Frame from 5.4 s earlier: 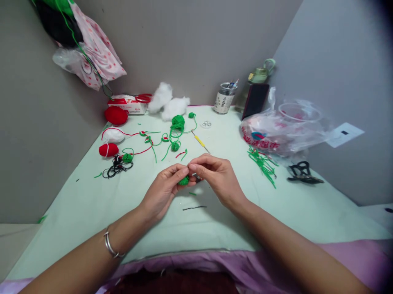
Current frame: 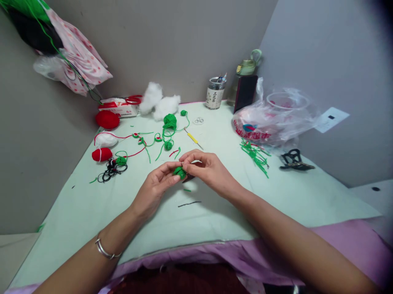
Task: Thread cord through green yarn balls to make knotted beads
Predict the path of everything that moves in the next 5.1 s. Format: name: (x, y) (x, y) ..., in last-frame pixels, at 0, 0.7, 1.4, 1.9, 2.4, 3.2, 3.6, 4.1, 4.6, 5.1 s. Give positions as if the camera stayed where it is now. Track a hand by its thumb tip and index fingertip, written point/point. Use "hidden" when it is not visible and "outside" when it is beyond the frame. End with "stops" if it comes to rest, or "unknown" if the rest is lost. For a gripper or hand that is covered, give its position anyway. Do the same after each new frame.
left hand: (182, 175)/(185, 166) (182, 176)/(184, 167) (182, 175)/(184, 166) (183, 175)/(184, 167) (183, 176)/(184, 167) (186, 180)/(189, 171) (184, 176)/(187, 169) (187, 180)/(191, 173) (187, 180)/(190, 173) (185, 176)/(188, 170)
right hand: (183, 166)/(187, 171) (183, 166)/(187, 171) (184, 165)/(185, 169) (182, 165)/(185, 168) (182, 167)/(185, 168) (188, 158)/(184, 166) (187, 158)/(186, 162) (187, 163)/(187, 167) (186, 165)/(186, 170) (188, 158)/(188, 165)

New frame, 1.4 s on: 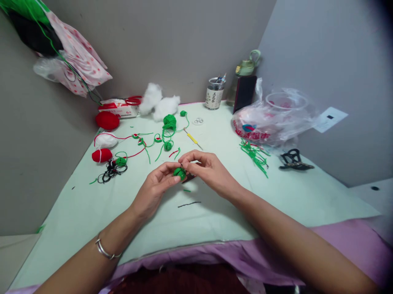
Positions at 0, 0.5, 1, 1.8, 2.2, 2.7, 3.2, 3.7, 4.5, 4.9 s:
left hand: (182, 176)/(184, 167) (182, 175)/(184, 167) (183, 176)/(184, 168) (186, 180)/(188, 172) (184, 177)/(187, 169) (187, 181)/(190, 174) (187, 181)/(190, 173) (184, 177)/(187, 171) (184, 177)/(186, 173) (183, 176)/(185, 175)
right hand: (184, 165)/(184, 170) (181, 165)/(185, 168) (181, 167)/(185, 169) (187, 158)/(183, 166) (186, 159)/(185, 162) (187, 163)/(186, 168) (186, 166)/(186, 171) (188, 159)/(188, 165) (188, 165)/(188, 168) (185, 170)/(185, 173)

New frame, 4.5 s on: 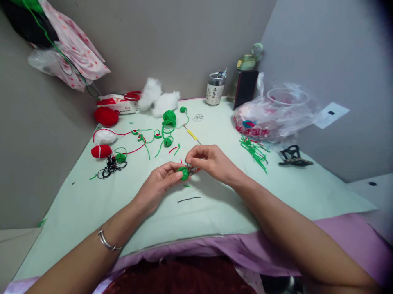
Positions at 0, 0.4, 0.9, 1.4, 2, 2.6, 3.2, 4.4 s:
small green yarn ball with tail: (183, 173) (182, 175) (173, 166) (173, 170) (173, 174) (175, 168) (179, 175) (179, 173)
thin metal needle: (187, 163) hidden hidden hidden hidden hidden (201, 152) hidden
left hand: (184, 172)/(186, 168) (183, 171)/(185, 170) (173, 159)/(178, 158) (167, 156)/(172, 163) (162, 157)/(167, 160) (178, 169)/(174, 164) (181, 171)/(178, 172) (179, 168)/(178, 167)
right hand: (188, 161)/(188, 164) (184, 165)/(185, 169) (186, 162)/(179, 158) (175, 174)/(169, 165) (176, 176)/(173, 174) (179, 162)/(179, 165) (205, 145)/(206, 148) (189, 158)/(186, 163)

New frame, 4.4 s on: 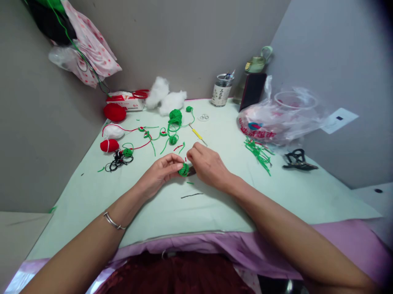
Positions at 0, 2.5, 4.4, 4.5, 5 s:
small green yarn ball with tail: (184, 170) (175, 171) stops
tangled black cord: (118, 161) (118, 161) (118, 161) (117, 162) (126, 165)
right hand: (194, 156)/(190, 161) (204, 147)/(207, 156) (181, 90)/(174, 95) (159, 122)/(156, 125) (129, 155)/(125, 154)

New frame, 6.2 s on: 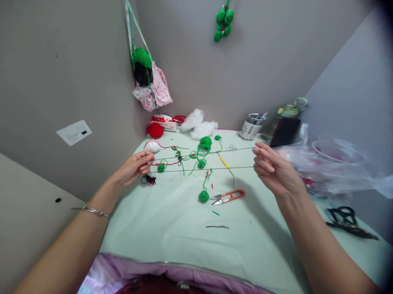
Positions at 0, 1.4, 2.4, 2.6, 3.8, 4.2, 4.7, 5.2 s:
tangled black cord: (184, 165) (204, 183) (210, 185) (210, 182) (209, 183) (209, 185) (209, 185) (213, 183)
left hand: (156, 157)/(153, 162) (200, 174)/(202, 171) (209, 183)/(210, 182) (208, 183)/(207, 184) (208, 181)/(207, 183) (209, 184)/(207, 186) stops
right hand: (259, 151)/(258, 144) (207, 180)/(208, 186) (216, 177)/(214, 181) (219, 175)/(217, 178) (221, 171)/(218, 173) (210, 179)/(210, 185) (212, 178)/(212, 187) (215, 174)/(217, 183)

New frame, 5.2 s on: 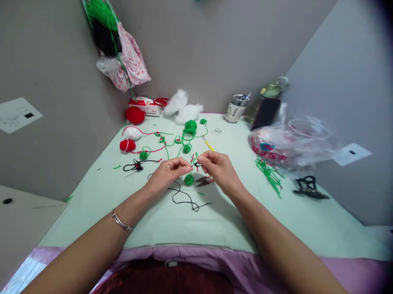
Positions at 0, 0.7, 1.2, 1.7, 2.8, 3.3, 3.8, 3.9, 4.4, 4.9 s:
tangled black cord: (196, 165) (192, 164) (193, 167) (191, 166) (190, 165) (186, 161) (190, 166) stops
left hand: (193, 166)/(190, 171) (191, 165)/(189, 168) (192, 167)/(189, 170) (191, 162)/(192, 167) (191, 166)/(188, 168) (186, 163)/(183, 165) (191, 167)/(188, 169) (190, 167)/(187, 169) (184, 160)/(181, 161) (185, 156)/(188, 162)
right hand: (197, 156)/(199, 165) (198, 154)/(194, 160) (201, 154)/(201, 161) (199, 154)/(200, 160) (193, 167)/(193, 170) (200, 161)/(201, 165) (191, 166)/(192, 170) (192, 165)/(192, 169) (193, 164)/(194, 167) (193, 163)/(195, 167)

